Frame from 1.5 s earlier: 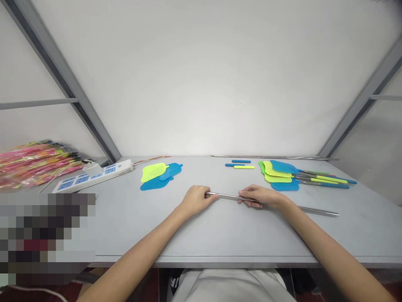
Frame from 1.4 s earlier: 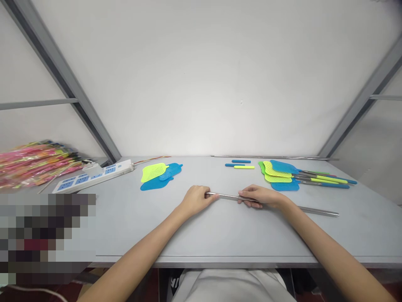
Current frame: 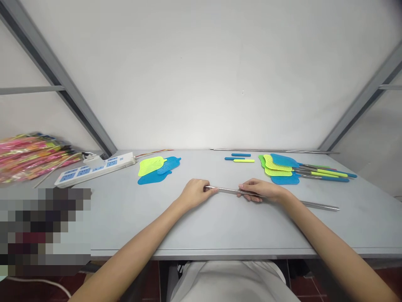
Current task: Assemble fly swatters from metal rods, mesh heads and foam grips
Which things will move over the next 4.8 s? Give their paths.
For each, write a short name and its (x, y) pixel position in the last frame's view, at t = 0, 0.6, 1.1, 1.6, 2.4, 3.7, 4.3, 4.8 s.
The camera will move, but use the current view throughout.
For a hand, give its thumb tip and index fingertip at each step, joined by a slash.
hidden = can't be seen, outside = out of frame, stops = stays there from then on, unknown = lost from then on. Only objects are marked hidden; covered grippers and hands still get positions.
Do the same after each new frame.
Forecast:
left hand: (219, 189)/(208, 195) (218, 189)/(207, 195) (219, 189)/(207, 196) (218, 189)/(207, 195) (220, 189)/(207, 196) (216, 182)/(211, 186) (147, 160)/(144, 159) unknown

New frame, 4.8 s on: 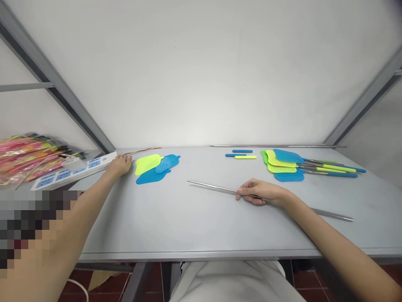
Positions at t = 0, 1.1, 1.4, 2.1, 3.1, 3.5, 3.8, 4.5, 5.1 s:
long silver metal rod: (263, 198) (257, 189) (258, 190) (258, 198) (257, 196) (256, 194) (257, 194) (260, 193) (260, 196)
right hand: (240, 191)/(239, 201) (236, 183)/(235, 193) (237, 187)/(237, 195) (235, 192)/(235, 200) (234, 193)/(235, 201) (236, 189)/(236, 198) (237, 189)/(237, 197) (242, 191)/(241, 199) (239, 194)/(238, 201)

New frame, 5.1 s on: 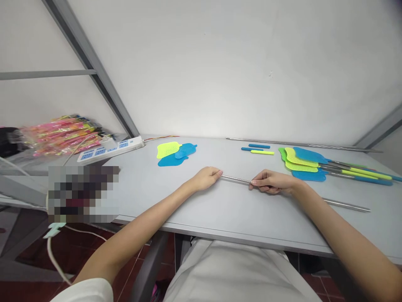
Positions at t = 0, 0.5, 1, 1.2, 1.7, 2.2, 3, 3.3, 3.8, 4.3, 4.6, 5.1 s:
long silver metal rod: (276, 188) (275, 187) (274, 184) (267, 177) (260, 172) (254, 169) (251, 176) (253, 173) (254, 175) (255, 179) stops
left hand: (223, 173)/(213, 179) (221, 169)/(217, 178) (217, 164)/(218, 165) (211, 159)/(212, 159) (204, 153)/(204, 152) (194, 146)/(194, 143) (185, 147)/(184, 155) (188, 154)/(187, 160) (189, 155)/(186, 162) (193, 156)/(191, 163) (194, 158)/(192, 166) (195, 159)/(192, 168)
right hand: (254, 184)/(252, 191) (253, 179)/(251, 187) (256, 174)/(253, 184) (261, 171)/(257, 181) (263, 169)/(261, 180) (268, 171)/(269, 183) (259, 177)/(265, 187) (274, 178)/(275, 187) (268, 177)/(268, 187) (259, 178)/(261, 188) stops

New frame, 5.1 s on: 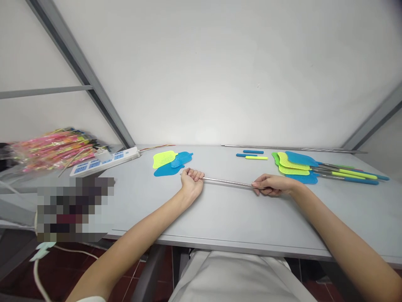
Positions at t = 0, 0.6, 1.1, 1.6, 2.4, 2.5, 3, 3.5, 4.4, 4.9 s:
long silver metal rod: (251, 186) (251, 186) (251, 184) (254, 187) (253, 183) (253, 183) (257, 181) (257, 178) (263, 182) (262, 186)
left hand: (191, 168)/(189, 177) (191, 166)/(188, 175) (191, 167)/(188, 176) (197, 163)/(194, 172) (193, 162)/(192, 165) (193, 163)/(193, 164) (199, 161)/(206, 163) (204, 159)/(204, 172) (221, 171)/(214, 183) (222, 179)/(217, 193)
right hand: (253, 185)/(259, 195) (253, 185)/(259, 195) (252, 186)/(255, 194) (247, 184)/(249, 195) (251, 183)/(252, 192) (252, 182)/(254, 191) (258, 180)/(259, 189) (262, 179)/(261, 187) (271, 182)/(278, 191) (273, 186)/(282, 194)

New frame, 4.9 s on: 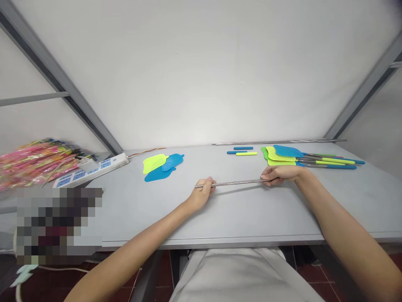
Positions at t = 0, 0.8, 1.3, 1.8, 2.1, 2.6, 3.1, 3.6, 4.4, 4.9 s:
long silver metal rod: (251, 181) (257, 184) (260, 184) (254, 193) (253, 192) (254, 192) (253, 186) (252, 184) (250, 184) (254, 187)
left hand: (212, 178)/(208, 193) (223, 182)/(217, 197) (218, 182)/(221, 176) (222, 197)/(224, 200) (223, 198)/(226, 199) (227, 192)/(225, 198) (221, 188)/(216, 195) stops
right hand: (262, 180)/(270, 187) (249, 187)/(251, 195) (242, 182)/(244, 191) (232, 195)/(236, 204) (230, 194)/(234, 203) (232, 192)/(233, 202) (241, 187)/(247, 195) (248, 185)/(255, 193) (246, 185)/(253, 192) (244, 187)/(251, 196)

